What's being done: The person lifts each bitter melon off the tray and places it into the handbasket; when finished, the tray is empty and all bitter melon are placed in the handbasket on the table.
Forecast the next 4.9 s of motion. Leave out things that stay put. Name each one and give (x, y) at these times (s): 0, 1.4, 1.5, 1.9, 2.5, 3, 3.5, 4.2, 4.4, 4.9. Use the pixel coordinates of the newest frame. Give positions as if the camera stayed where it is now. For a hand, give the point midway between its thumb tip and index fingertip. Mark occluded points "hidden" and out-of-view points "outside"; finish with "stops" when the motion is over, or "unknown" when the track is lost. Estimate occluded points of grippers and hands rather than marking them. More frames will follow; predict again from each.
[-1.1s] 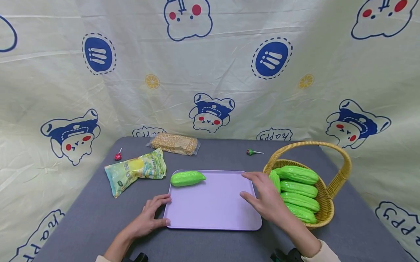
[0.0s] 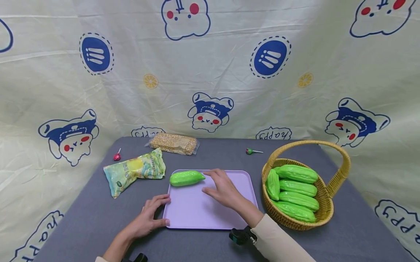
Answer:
green bitter melon: (187, 178) (187, 178) (187, 178) (187, 178) (188, 178) (190, 177) (198, 177) (217, 179) (225, 180) (251, 184)
right hand: (211, 180) (199, 175) (198, 175) (196, 175) (197, 175) (200, 174) (210, 175) (229, 178) (236, 179) (262, 182)

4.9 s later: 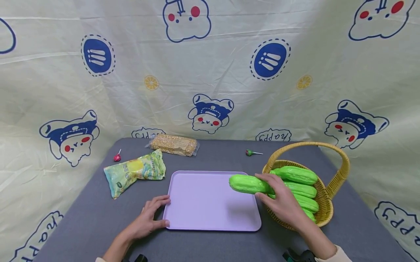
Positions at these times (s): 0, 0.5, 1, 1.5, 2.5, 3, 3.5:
green bitter melon: (251, 185) (278, 191) (297, 192) (301, 190) stops
right hand: (262, 184) (288, 189) (307, 189) (312, 188) (307, 186) stops

